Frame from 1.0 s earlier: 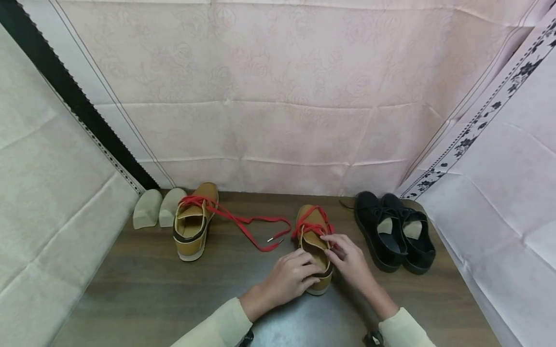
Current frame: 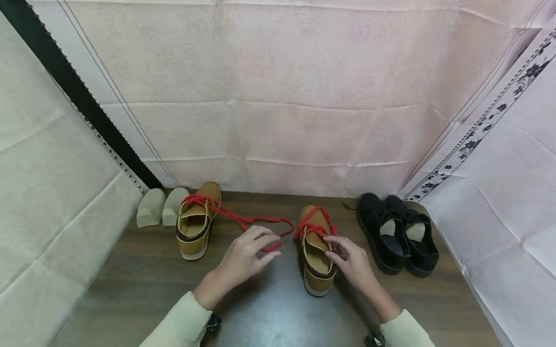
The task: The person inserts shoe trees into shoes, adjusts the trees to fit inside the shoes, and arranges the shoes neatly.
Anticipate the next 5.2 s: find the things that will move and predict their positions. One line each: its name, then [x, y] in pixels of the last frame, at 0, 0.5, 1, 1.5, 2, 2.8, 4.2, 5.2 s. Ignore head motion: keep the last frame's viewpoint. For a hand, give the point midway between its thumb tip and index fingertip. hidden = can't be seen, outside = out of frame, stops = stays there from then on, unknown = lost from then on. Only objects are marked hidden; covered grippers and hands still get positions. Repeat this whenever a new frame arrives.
left hand: [278, 248] [253, 233] [223, 216] [193, 207] [172, 200] [170, 204] [170, 212] [161, 201]

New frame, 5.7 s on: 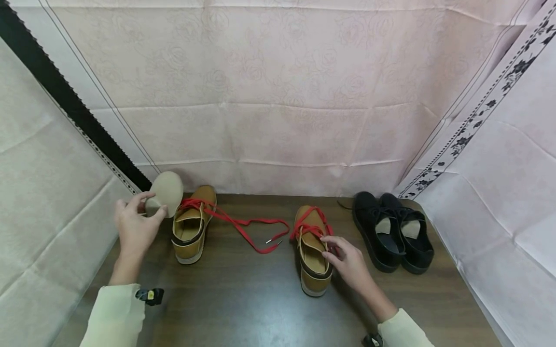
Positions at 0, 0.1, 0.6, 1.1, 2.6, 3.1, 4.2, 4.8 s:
beige shoe tree: [166, 194] [168, 193] [180, 192] [195, 196] [269, 243] [291, 251] [312, 253] [315, 255]
left hand: [158, 200] [159, 200] [169, 199] [183, 202] [258, 240] [281, 245] [309, 243] [316, 249]

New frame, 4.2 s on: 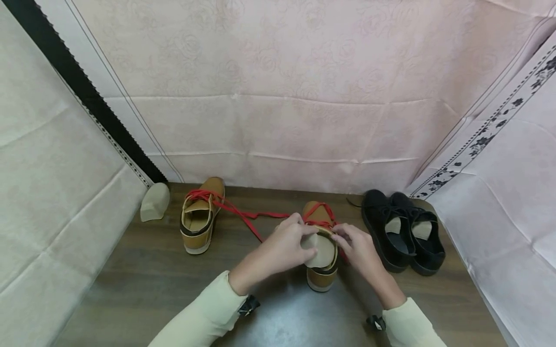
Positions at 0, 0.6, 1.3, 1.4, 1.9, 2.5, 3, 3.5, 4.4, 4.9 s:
left hand: [316, 240] [323, 246] [323, 244] [324, 244] [327, 246] [321, 240] [320, 241] [319, 240] [318, 237] [316, 236]

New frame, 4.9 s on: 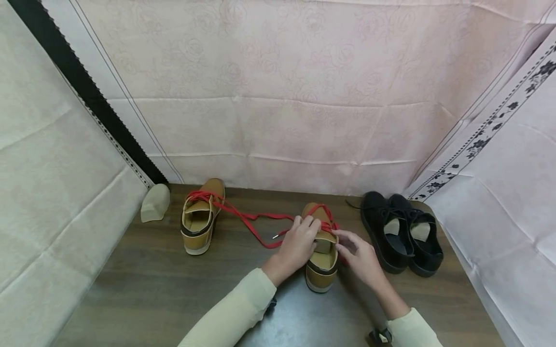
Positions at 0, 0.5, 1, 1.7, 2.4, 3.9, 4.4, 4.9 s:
tan shoe with red laces: [321, 247] [320, 247] [320, 247] [320, 247] [328, 242] [353, 231] stops
beige shoe tree: [323, 247] [355, 229] stops
left hand: [315, 237] [309, 232] [293, 235] [278, 243] [272, 245] [300, 240] [293, 236] [281, 234]
right hand: [332, 239] [334, 246] [322, 265] [317, 275] [327, 268] [356, 254] [357, 255] [351, 246]

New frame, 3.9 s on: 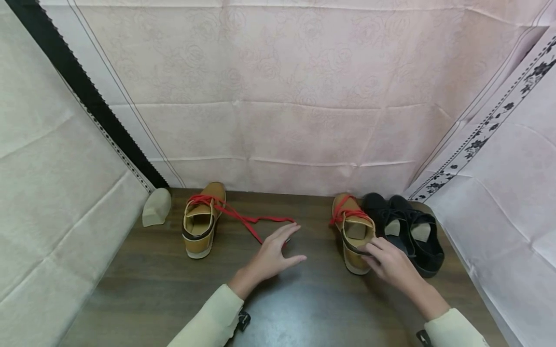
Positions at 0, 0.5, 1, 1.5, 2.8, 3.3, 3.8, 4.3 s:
left hand: [302, 242] [295, 238] [283, 236] [268, 232] [204, 230] [195, 237] stops
right hand: [358, 255] [359, 256] [352, 247] [333, 240] [283, 240] [270, 241] stops

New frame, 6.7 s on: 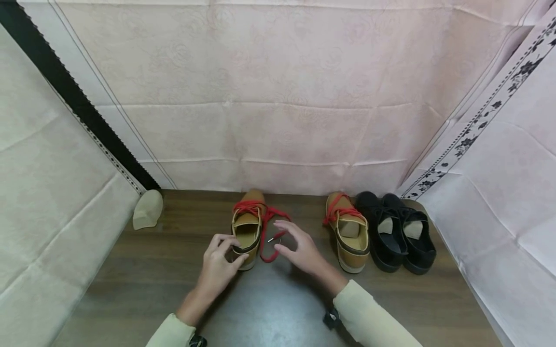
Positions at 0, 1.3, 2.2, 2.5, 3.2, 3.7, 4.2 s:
tan shoe with red laces: [249, 227] [277, 233] [286, 242] stops
left hand: [242, 252] [274, 258] [285, 271] [285, 271] [281, 264] [262, 247] [230, 230]
right hand: [272, 234] [291, 235] [295, 241] stops

